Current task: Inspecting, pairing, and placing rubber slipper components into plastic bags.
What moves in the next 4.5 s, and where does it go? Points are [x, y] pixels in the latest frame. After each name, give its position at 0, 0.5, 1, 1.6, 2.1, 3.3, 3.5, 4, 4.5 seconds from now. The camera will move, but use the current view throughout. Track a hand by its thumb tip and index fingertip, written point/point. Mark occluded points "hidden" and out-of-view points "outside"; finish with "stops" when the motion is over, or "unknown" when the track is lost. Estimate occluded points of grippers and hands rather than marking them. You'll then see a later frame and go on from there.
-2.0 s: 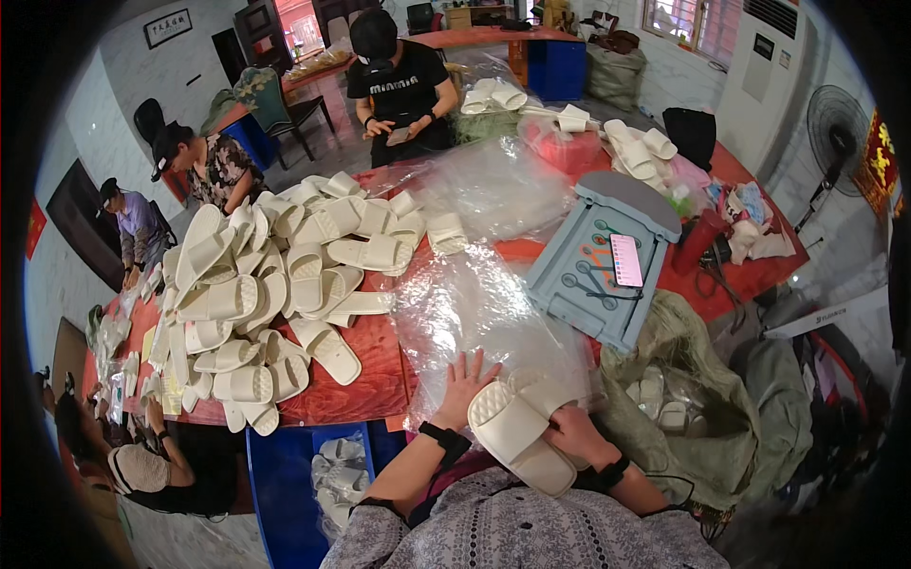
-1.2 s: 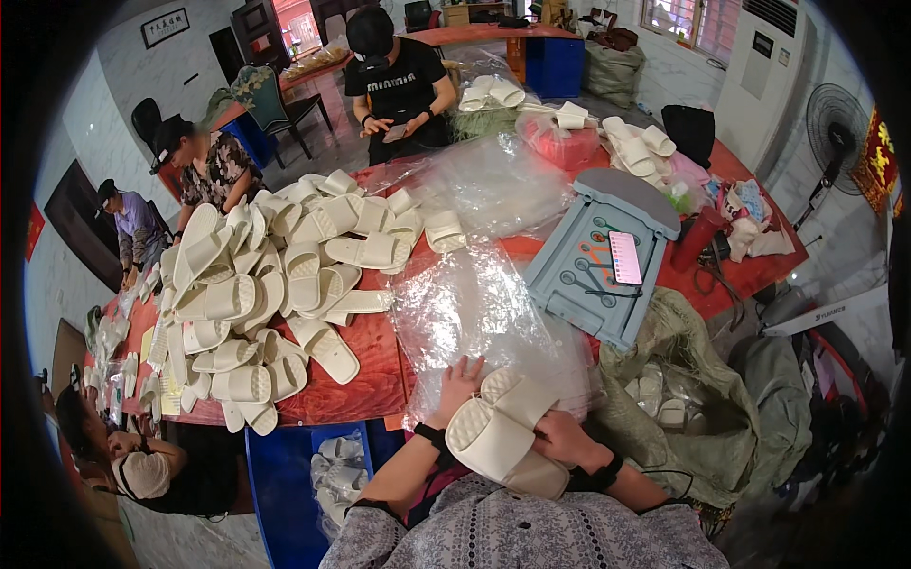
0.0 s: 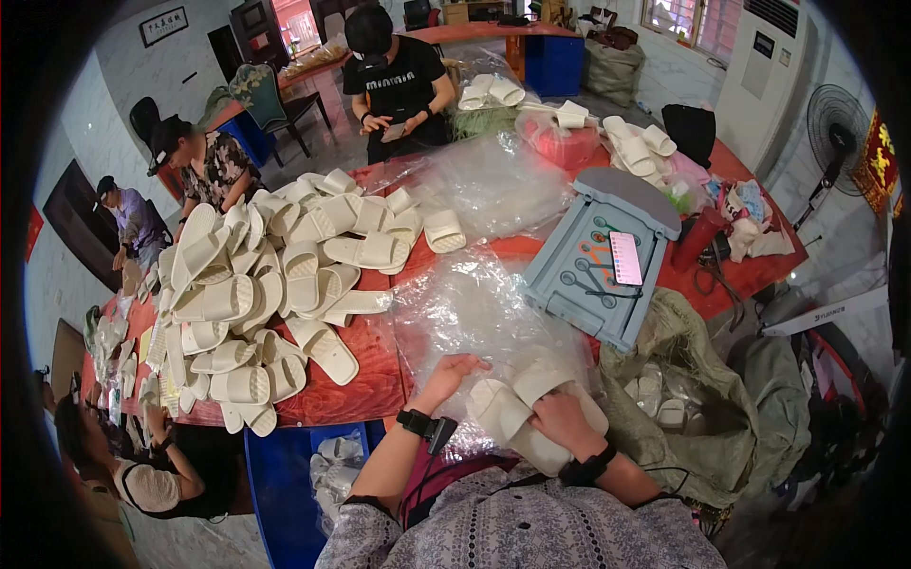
pair of cream slippers: [535, 413] [525, 411] [535, 409] [522, 398] [487, 336] [474, 347] [476, 346] [473, 335] [480, 358]
clear plastic bag: [487, 349] [483, 350] [476, 349] [489, 349] [489, 355] [492, 370] [492, 369] stops
left hand: [476, 361]/[487, 365] [500, 382]/[493, 366] [485, 385]/[492, 365] [527, 399]/[539, 374] [532, 440]/[555, 413] [427, 405]/[426, 411] [426, 414]/[427, 418] [408, 374]/[411, 370] [426, 406]/[422, 392]
right hand: [531, 420]/[540, 414] [525, 424]/[535, 416] [532, 415]/[544, 411] [523, 414]/[532, 410] [482, 345]/[494, 337] [554, 384]/[556, 387] [560, 389]/[558, 394] [574, 344]/[574, 344] [543, 395]/[556, 393]

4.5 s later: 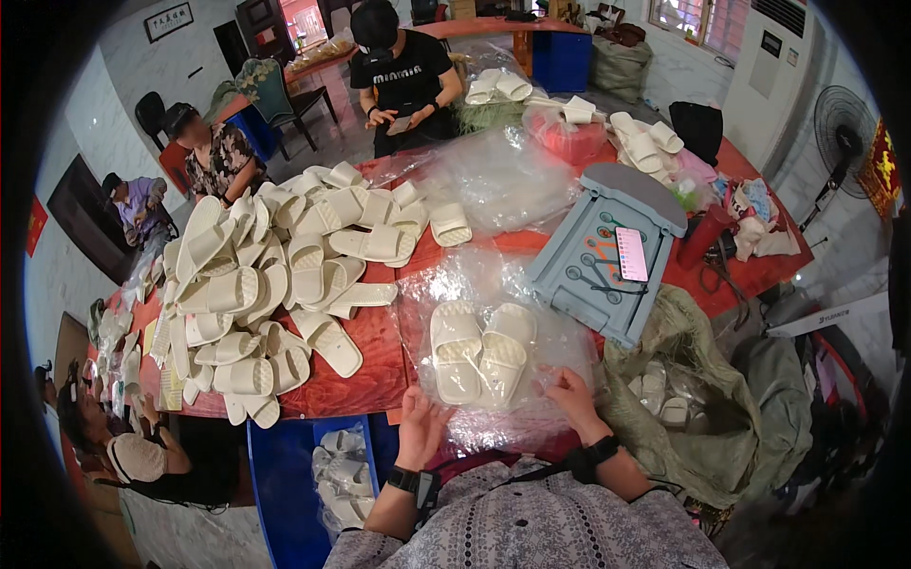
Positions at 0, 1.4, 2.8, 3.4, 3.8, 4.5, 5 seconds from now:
pair of cream slippers: [481, 353] [341, 443] [316, 505] stops
clear plastic bag: [491, 358] [355, 455] [315, 513] stops
cream slipper: hidden hidden [340, 343] [487, 338] [454, 312] [478, 333] [476, 345]
cream slipper: hidden hidden [375, 362] [511, 350] [519, 343] [506, 328] [524, 351]
left hand: [427, 401]/[423, 388] [306, 476]/[311, 463] [338, 362]/[352, 356] [480, 360]/[497, 347] [406, 340]/[435, 327] [488, 348]/[519, 342] [499, 394]/[483, 365]
right hand: [544, 391]/[557, 389] [524, 398]/[527, 372] [520, 395]/[524, 371] [513, 384]/[526, 363] [536, 373]/[538, 358] [522, 363]/[512, 361] [533, 367]/[540, 344]

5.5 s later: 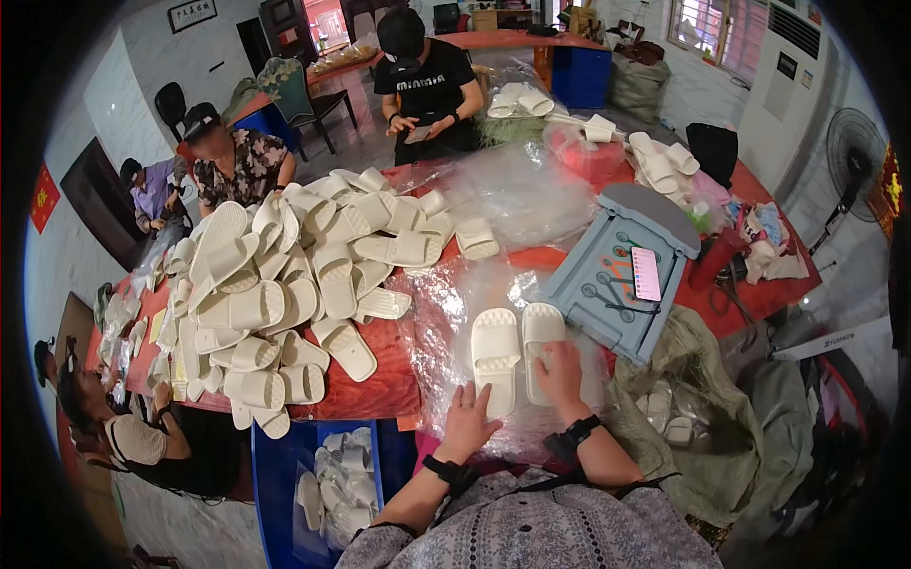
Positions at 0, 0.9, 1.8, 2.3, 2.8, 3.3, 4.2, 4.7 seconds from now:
cream slipper: [494, 358] [510, 356] [543, 441] [502, 370] [519, 392] [532, 433] [476, 345] [475, 352]
cream slipper: [544, 349] [549, 335] [551, 417] [535, 349] [538, 357] [548, 391] [523, 335] [518, 340]
clear plastic bag: [512, 363] [512, 363] [498, 361] [497, 358] [491, 356] [503, 361] [514, 364] [511, 369]
left hand: [499, 423]/[489, 386] [496, 428]/[483, 390] [502, 406]/[504, 374] [511, 421]/[510, 382] [500, 399]/[500, 379] [485, 369]/[493, 360] [512, 421]/[531, 399] [461, 407]/[436, 383]
right hand: [537, 361]/[549, 339] [532, 347]/[539, 350] [562, 417]/[551, 410] [520, 359]/[530, 362] [541, 378]/[542, 374] [548, 423]/[549, 414] [501, 366]/[499, 362] [586, 388]/[582, 392]

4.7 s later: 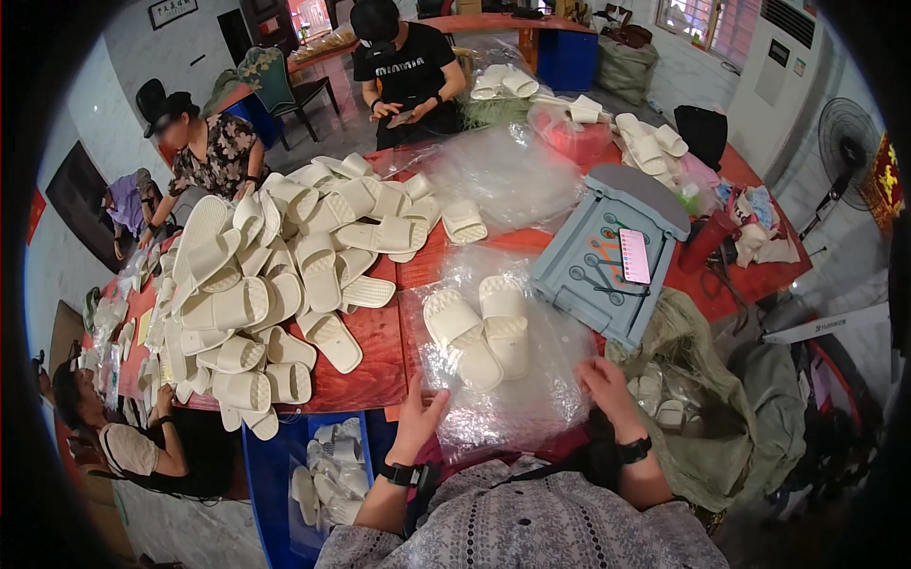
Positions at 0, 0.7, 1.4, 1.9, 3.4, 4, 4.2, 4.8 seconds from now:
cream slipper: [461, 339] [461, 339] [459, 339] [453, 341] [400, 385] [304, 501] [333, 491] [333, 491]
cream slipper: [505, 324] [505, 324] [503, 329] [498, 333] [453, 386] [331, 511] [339, 520] [339, 520]
clear plastic bag: [498, 356] [498, 363] [497, 364] [492, 361] [436, 400] [325, 508] [334, 506] [334, 506]
cream slipper: hidden hidden hidden hidden hidden [248, 393] [248, 393] [277, 370]
left hand: [449, 396]/[423, 372] [449, 406]/[422, 377] [426, 399]/[423, 379] [437, 408]/[431, 387] [422, 419]/[425, 406] [322, 507]/[310, 507] [291, 457]/[258, 463] [269, 370]/[270, 373]
right hand: [575, 374]/[572, 378] [562, 365]/[565, 341] [568, 365]/[561, 347] [547, 383]/[542, 359] [502, 420]/[505, 380] [507, 412]/[515, 363] [507, 410]/[514, 363] [511, 405]/[517, 365]

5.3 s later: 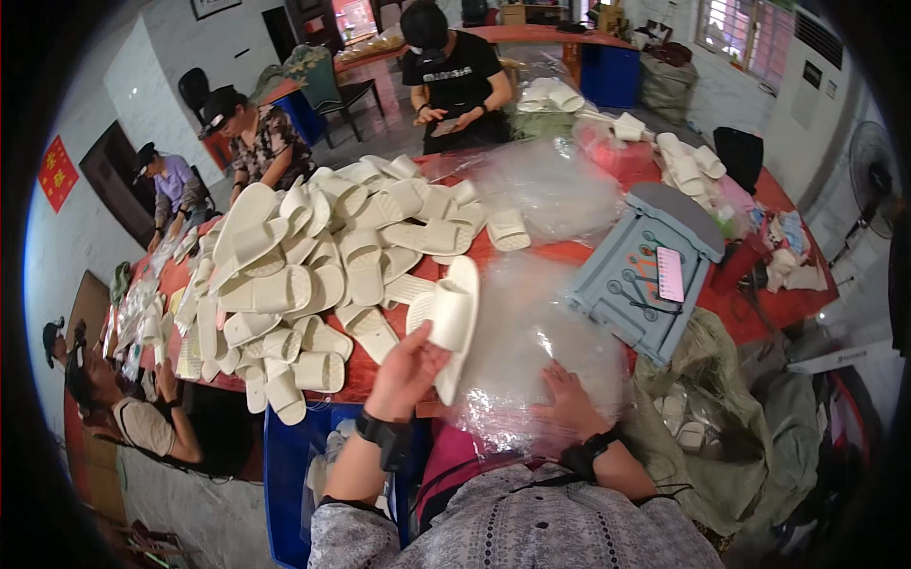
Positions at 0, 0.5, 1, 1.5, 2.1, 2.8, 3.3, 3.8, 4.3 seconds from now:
cream slipper: [454, 324] [542, 352] [535, 354] [536, 355] [527, 341] [532, 350] stops
cream slipper: [427, 321] [462, 330] [458, 323] [498, 327] [558, 347] [578, 354] [581, 337] [579, 346] [575, 352]
left hand: [421, 326]/[436, 320] [491, 361]/[470, 329] [440, 352]/[429, 345] [486, 364]/[486, 351] [533, 393]/[521, 375] [534, 404]/[523, 376] [533, 407]/[523, 377] stops
right hand: [534, 412]/[546, 371] [545, 393]/[539, 368] [538, 392]/[538, 376] [541, 384]/[543, 371] [571, 367]/[563, 363] [588, 373]/[605, 356] [591, 368]/[600, 349] [575, 377]/[566, 374] [581, 373]/[591, 356]

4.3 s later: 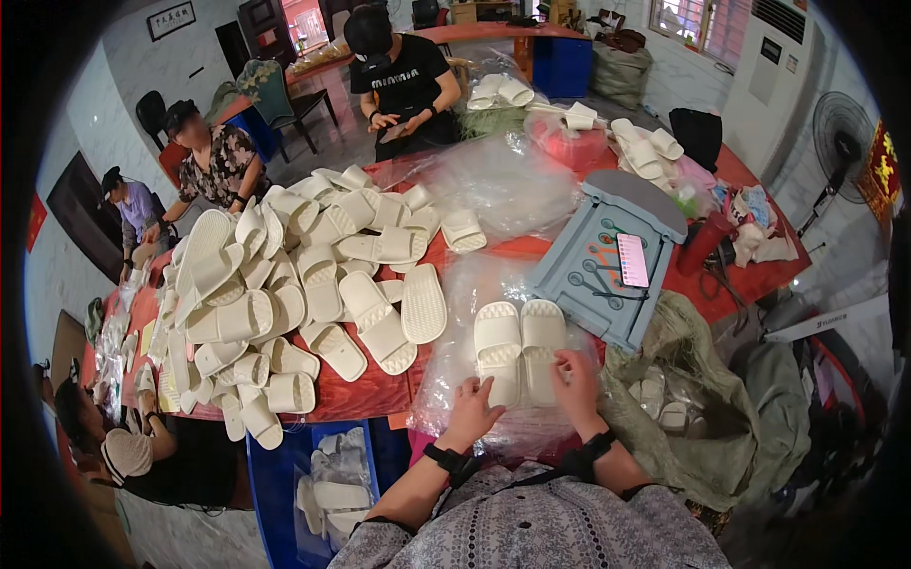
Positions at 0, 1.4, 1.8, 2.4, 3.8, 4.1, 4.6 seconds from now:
cream slipper: [497, 351] [569, 417] [496, 445] [546, 387] [526, 447] [519, 470] [552, 418]
cream slipper: [544, 349] [598, 379] [502, 396] [578, 362] [542, 398] [529, 417] [585, 383]
clear plastic bag: [504, 358] [504, 358] [520, 347] [512, 353] [521, 349] [517, 352] [517, 359]
left hand: [502, 410]/[491, 378] [533, 413]/[532, 368] [529, 394]/[540, 380] [512, 433]/[521, 385] [493, 351]/[501, 355] [504, 347]/[501, 354] [498, 360]/[506, 356]
right hand: [551, 370]/[559, 352] [596, 403]/[594, 400] [518, 428]/[509, 421] [567, 375]/[573, 386] [550, 434]/[544, 420] [542, 451]/[533, 438] [571, 408]/[581, 411]

